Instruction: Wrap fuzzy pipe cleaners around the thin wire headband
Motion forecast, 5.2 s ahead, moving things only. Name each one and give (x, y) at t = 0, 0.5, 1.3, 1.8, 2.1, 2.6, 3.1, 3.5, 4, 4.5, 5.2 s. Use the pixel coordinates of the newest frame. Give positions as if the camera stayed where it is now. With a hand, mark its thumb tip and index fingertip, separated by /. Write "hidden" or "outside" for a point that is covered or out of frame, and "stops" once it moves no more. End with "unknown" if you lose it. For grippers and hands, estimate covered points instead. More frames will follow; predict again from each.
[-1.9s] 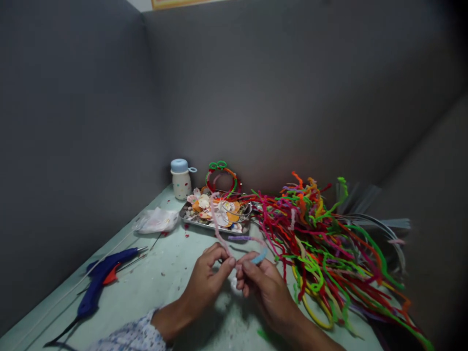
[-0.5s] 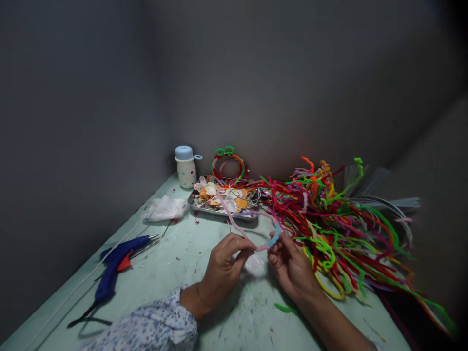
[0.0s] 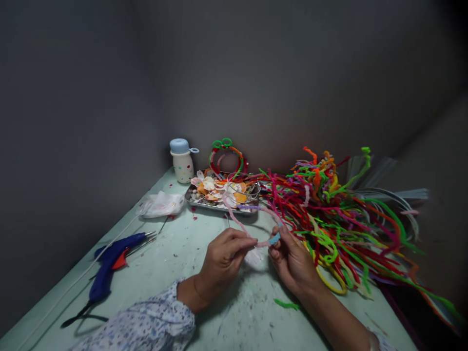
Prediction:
wire headband with purple, pink and blue wrapping: (275, 239) (276, 238) (281, 227) (282, 228) (282, 231) (284, 227) (278, 228) (286, 231) (291, 236) (289, 226) (280, 229)
light pink pipe cleaner: (234, 218) (232, 220) (226, 220) (224, 219) (224, 218) (249, 232) (250, 240) (250, 239) (256, 242) (252, 237) (243, 288)
left hand: (250, 247)/(259, 243) (249, 246)/(259, 243) (249, 249)/(257, 247) (252, 247)/(256, 247) (252, 245)/(256, 243) (255, 242)/(247, 221) (260, 248)/(260, 245) (260, 241)/(257, 244) (254, 239)/(253, 244) (252, 241)/(253, 226) (257, 243)/(258, 241)
right hand: (282, 226)/(275, 230) (281, 228)/(276, 230) (278, 233)/(274, 235) (277, 234)/(273, 235) (274, 238)/(269, 240) (275, 236)/(272, 238) (272, 239)/(269, 242) (275, 238)/(271, 239) (273, 242)/(269, 240) (280, 232)/(276, 232) (275, 234)/(271, 237)

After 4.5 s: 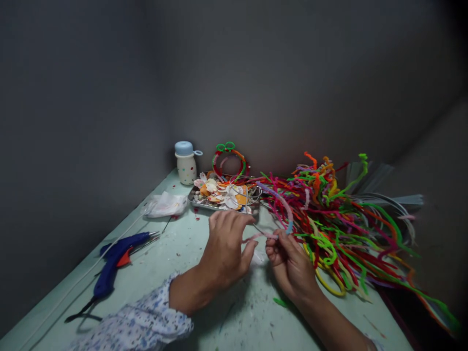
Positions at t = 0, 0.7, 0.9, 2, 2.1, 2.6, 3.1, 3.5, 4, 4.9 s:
wire headband with purple, pink and blue wrapping: (290, 227) (281, 230) (280, 230) (278, 230) (279, 230) (279, 230) (277, 227) (277, 229) (279, 230) (283, 233)
light pink pipe cleaner: (254, 237) (245, 284) (247, 286) (271, 240) (251, 218) (251, 216) (261, 209) (252, 201) (249, 200) (248, 199)
left hand: (254, 240)/(255, 226) (259, 242)/(260, 240) (258, 241)/(258, 241) (259, 243)/(256, 245) (259, 243)/(255, 245) (259, 242)/(255, 245) (255, 241)/(260, 242) (253, 242)/(263, 243) (256, 240)/(260, 238) (257, 242)/(260, 240)
right hand: (281, 232)/(277, 233) (275, 234)/(272, 237) (274, 234)/(272, 238) (272, 238)/(270, 242) (271, 238)/(270, 243) (272, 238)/(269, 243) (275, 234)/(274, 237) (274, 235)/(272, 238) (274, 235)/(272, 239) (273, 236)/(271, 242)

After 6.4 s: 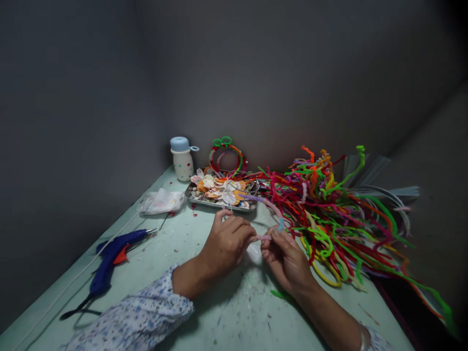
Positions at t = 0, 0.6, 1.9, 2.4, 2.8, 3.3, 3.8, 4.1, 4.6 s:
wire headband with purple, pink and blue wrapping: (281, 223) (281, 222) (282, 225) (280, 224) (272, 223) (271, 222) (273, 223) stops
light pink pipe cleaner: (256, 238) (256, 230) (261, 234) (249, 249) (248, 281) (244, 294) (229, 265) (238, 200) (243, 190)
left hand: (255, 236)/(256, 236) (251, 227)/(246, 219) (256, 230)/(259, 238) (250, 229)/(255, 222) (254, 234)/(257, 231) (256, 236)/(256, 233) stops

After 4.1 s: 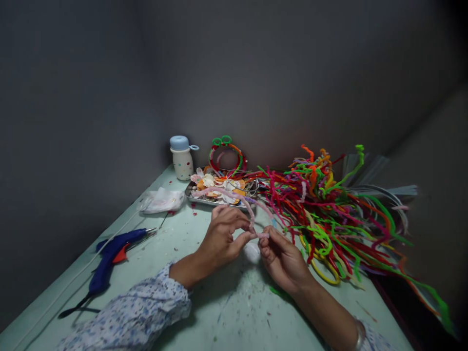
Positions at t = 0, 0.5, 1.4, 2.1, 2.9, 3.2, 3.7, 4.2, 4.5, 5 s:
light pink pipe cleaner: (238, 198) (242, 188) (249, 190) (244, 188) (246, 205) (250, 207) (258, 234) (256, 235) (256, 236) (260, 230)
left hand: (256, 234)/(254, 235) (254, 230)/(253, 234) (252, 230)/(256, 229) (248, 233)/(260, 234) (252, 230)/(256, 231) (254, 229)/(255, 230) (254, 230)/(253, 231) (255, 231)/(252, 233) (254, 232)/(252, 233) (247, 219)/(244, 212)

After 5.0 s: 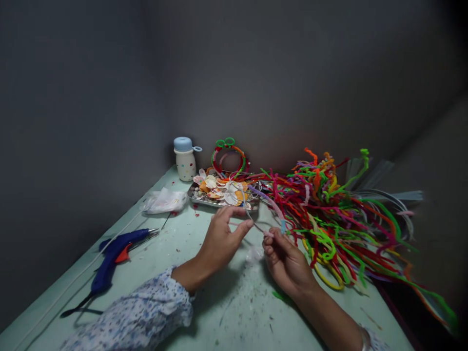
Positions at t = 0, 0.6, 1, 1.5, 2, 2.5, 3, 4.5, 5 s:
light pink pipe cleaner: (263, 233) (259, 237) (238, 270) (242, 270) (246, 289) (262, 226) (259, 205) (264, 203) (255, 209)
left hand: (250, 221)/(248, 215) (258, 231)/(256, 238) (259, 231)/(256, 239) (254, 230)/(258, 233) (256, 235)/(256, 236) (258, 239)/(255, 239) (259, 240)/(254, 240) (255, 236)/(262, 238) (256, 236)/(260, 237)

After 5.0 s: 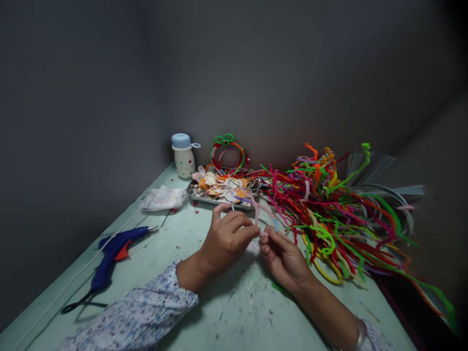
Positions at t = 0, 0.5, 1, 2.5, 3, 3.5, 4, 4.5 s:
light pink pipe cleaner: (255, 205) (253, 208) (250, 205) (245, 228) (245, 230) (250, 209) stops
left hand: (256, 232)/(260, 233) (257, 232)/(258, 233) (256, 232)/(255, 233) (234, 218)/(253, 208) (242, 218)/(250, 212) (257, 235)/(259, 235) (257, 233)/(254, 234) (255, 234)/(254, 235)
right hand: (269, 230)/(269, 231) (269, 231)/(270, 232) (270, 232)/(271, 234) (263, 242)/(263, 246) (265, 239)/(265, 243) (269, 232)/(269, 236) stops

